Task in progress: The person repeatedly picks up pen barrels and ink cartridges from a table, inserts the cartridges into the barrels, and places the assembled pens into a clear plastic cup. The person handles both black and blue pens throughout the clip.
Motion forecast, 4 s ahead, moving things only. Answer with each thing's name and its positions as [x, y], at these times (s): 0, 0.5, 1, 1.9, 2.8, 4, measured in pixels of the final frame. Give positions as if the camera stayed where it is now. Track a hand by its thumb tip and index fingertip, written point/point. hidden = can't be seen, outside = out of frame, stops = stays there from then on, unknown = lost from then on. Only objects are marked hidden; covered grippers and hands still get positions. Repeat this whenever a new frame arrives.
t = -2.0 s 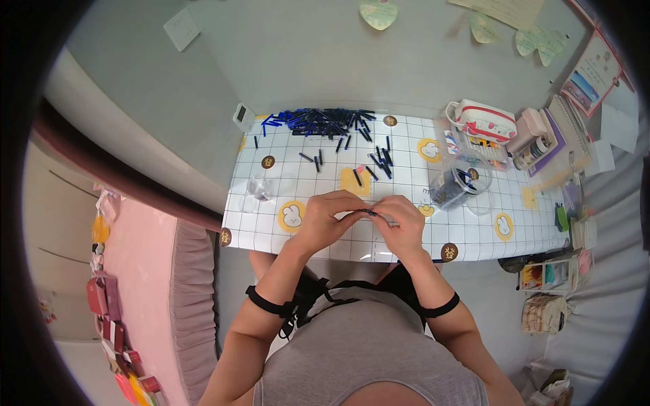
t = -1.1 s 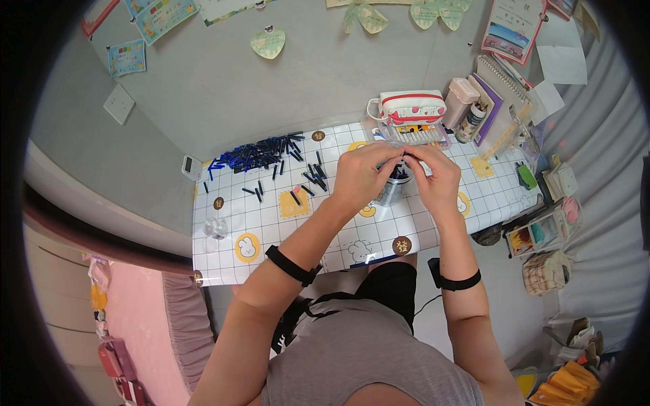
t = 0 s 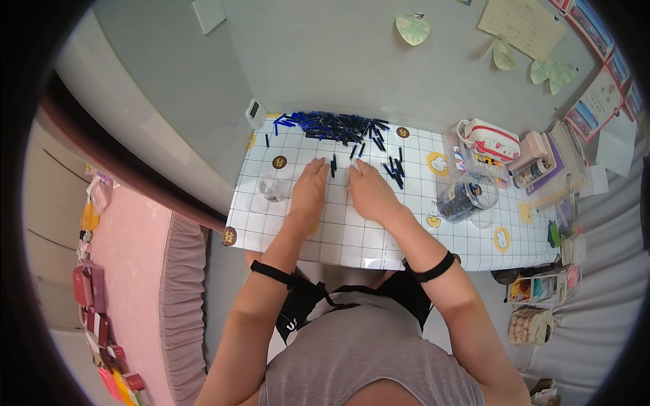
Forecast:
bunch of dark ink cartridges: [333, 166] [335, 175] [336, 184] [345, 197] [346, 199] [371, 212]
left hand: [319, 181]/[326, 165] [329, 175]/[343, 161] [323, 186]/[329, 181] [349, 208]/[336, 197] [343, 207]/[340, 198] [367, 217]/[367, 209]
right hand: [353, 189]/[354, 169] [359, 157]/[352, 152] [361, 165]/[354, 158] [356, 170]/[354, 162] [357, 197]/[357, 189] [373, 215]/[374, 206]

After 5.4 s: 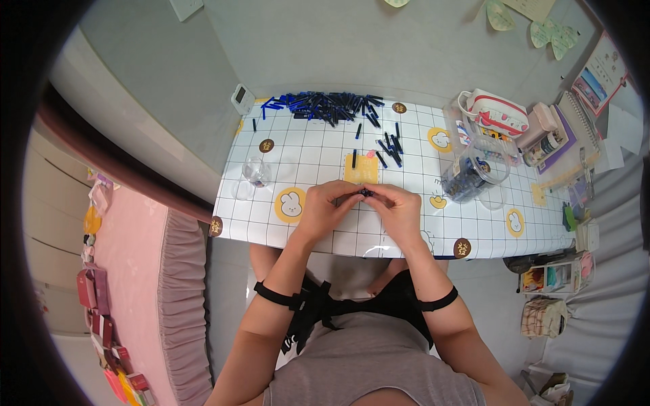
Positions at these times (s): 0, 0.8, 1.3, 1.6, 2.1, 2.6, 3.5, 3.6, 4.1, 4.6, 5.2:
bunch of dark ink cartridges: [364, 193] [365, 201] [370, 203] [404, 200] [504, 161] [491, 167] hidden hidden hidden hidden hidden
dark ink cartridge: [354, 158] [354, 158] [354, 158] [354, 158] [354, 158] [354, 158] [355, 163] [357, 165] [358, 177] [363, 187] [367, 185]
dark ink cartridge: [382, 159] [382, 159] [382, 159] [382, 159] [382, 159] [382, 159] [384, 161] [383, 163] [381, 178] [371, 183] [372, 183]
left hand: [359, 198]/[361, 188] [360, 206]/[360, 198] [363, 206]/[367, 198] [398, 202]/[402, 193] [493, 167]/[497, 157] [486, 168]/[490, 154] [353, 180]/[359, 167] [352, 180]/[358, 170] [348, 178]/[355, 171] [355, 185]/[362, 175] [373, 196]/[365, 167]
right hand: [366, 199]/[366, 184] [367, 203]/[368, 191] [371, 205]/[375, 196] [402, 202]/[411, 195] [501, 165]/[505, 153] [501, 165]/[501, 154] [378, 184]/[382, 165] [381, 186]/[384, 168] [389, 184]/[391, 178] [377, 190]/[379, 186] [397, 184]/[396, 169]

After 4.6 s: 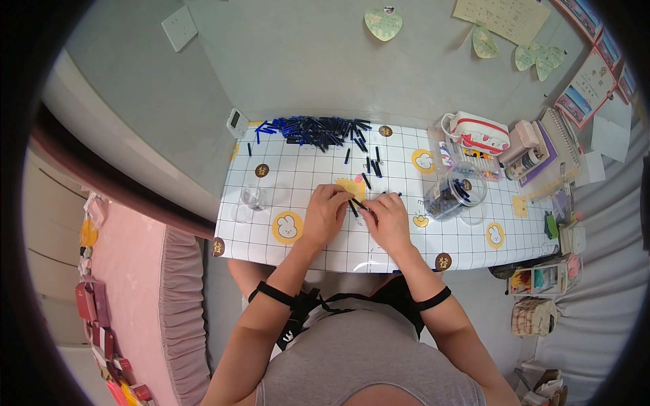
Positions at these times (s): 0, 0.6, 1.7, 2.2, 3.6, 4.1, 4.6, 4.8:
dark ink cartridge: [352, 208] [356, 206] [355, 206] [350, 215] [349, 215] [353, 204] [342, 208] [339, 206]
left hand: [344, 206]/[351, 197] [361, 216]/[354, 190] [362, 217]/[353, 193] [361, 218]/[354, 195] [345, 221]/[346, 208] [353, 210]/[352, 199] [337, 211]/[338, 206] [332, 207]/[338, 202]
right hand: [365, 210]/[367, 207] [384, 204]/[382, 190] [373, 206]/[376, 191] [375, 207]/[372, 194] [370, 204]/[374, 200] [366, 191]/[370, 187] [351, 189]/[361, 183] [348, 197]/[355, 189]

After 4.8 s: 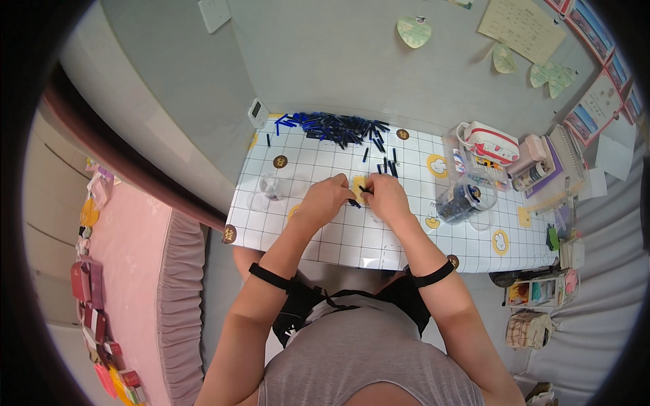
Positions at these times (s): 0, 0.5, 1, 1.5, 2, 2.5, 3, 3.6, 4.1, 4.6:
dark ink cartridge: [353, 203] [367, 203] [370, 200] [363, 204] [367, 209] [368, 211] [369, 213] [373, 213] [459, 202] [488, 192]
left hand: [347, 203]/[353, 199] [366, 196]/[348, 193] [371, 210]/[360, 203] [365, 210]/[361, 204] [363, 216]/[362, 207] [364, 216]/[366, 205] [366, 218]/[367, 208] [368, 216]/[371, 208] [450, 205]/[461, 194] [478, 191]/[482, 184]
right hand: [363, 195]/[369, 188] [377, 206]/[382, 201] [390, 203]/[393, 200] [374, 209]/[378, 203] [371, 214]/[372, 205] [371, 216]/[371, 204] [370, 218]/[372, 207] [374, 216]/[377, 208] [454, 209]/[464, 199] [493, 192]/[499, 183]

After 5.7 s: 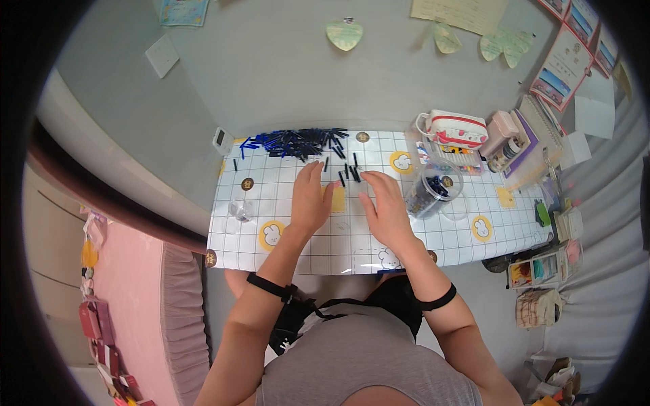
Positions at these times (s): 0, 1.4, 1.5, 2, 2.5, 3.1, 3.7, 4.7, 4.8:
dark ink cartridge: [325, 164] [329, 185] [328, 188] hidden hidden hidden hidden hidden hidden
bunch of dark ink cartridges: hidden hidden hidden hidden [320, 191] [316, 187] [322, 208] [307, 202] [307, 202]
left hand: [330, 185]/[323, 167] [336, 212]/[331, 190] [334, 213]/[329, 195] [316, 198]/[317, 197] [314, 201]/[313, 195] [313, 194]/[312, 190] [322, 213]/[324, 207] [309, 207]/[306, 199] [309, 206]/[306, 199]
right hand: [364, 197]/[366, 176] [351, 196]/[353, 180] [352, 195]/[353, 180] [342, 186]/[343, 185] [343, 184]/[348, 177] [336, 187]/[336, 183] [355, 194]/[355, 185] [329, 174]/[328, 167] [326, 173]/[325, 165]

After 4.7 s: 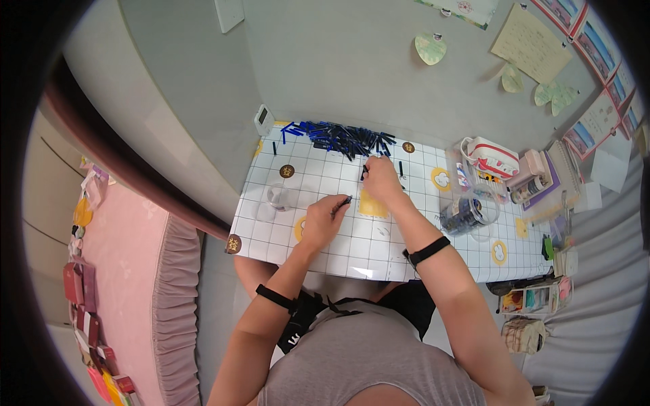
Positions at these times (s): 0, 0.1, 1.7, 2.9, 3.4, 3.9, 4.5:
bunch of dark ink cartridges: [345, 201] [346, 200] [341, 203] [357, 209] [363, 218] stops
left hand: [347, 206]/[346, 197] [347, 206]/[345, 198] [344, 206]/[346, 195] [355, 214]/[355, 205] [362, 225]/[361, 215] stops
right hand: [368, 176]/[368, 169] [365, 174]/[365, 167] [385, 199]/[388, 195] [376, 214]/[375, 210] [371, 220]/[372, 214] [365, 226]/[365, 212] [366, 223]/[368, 209]

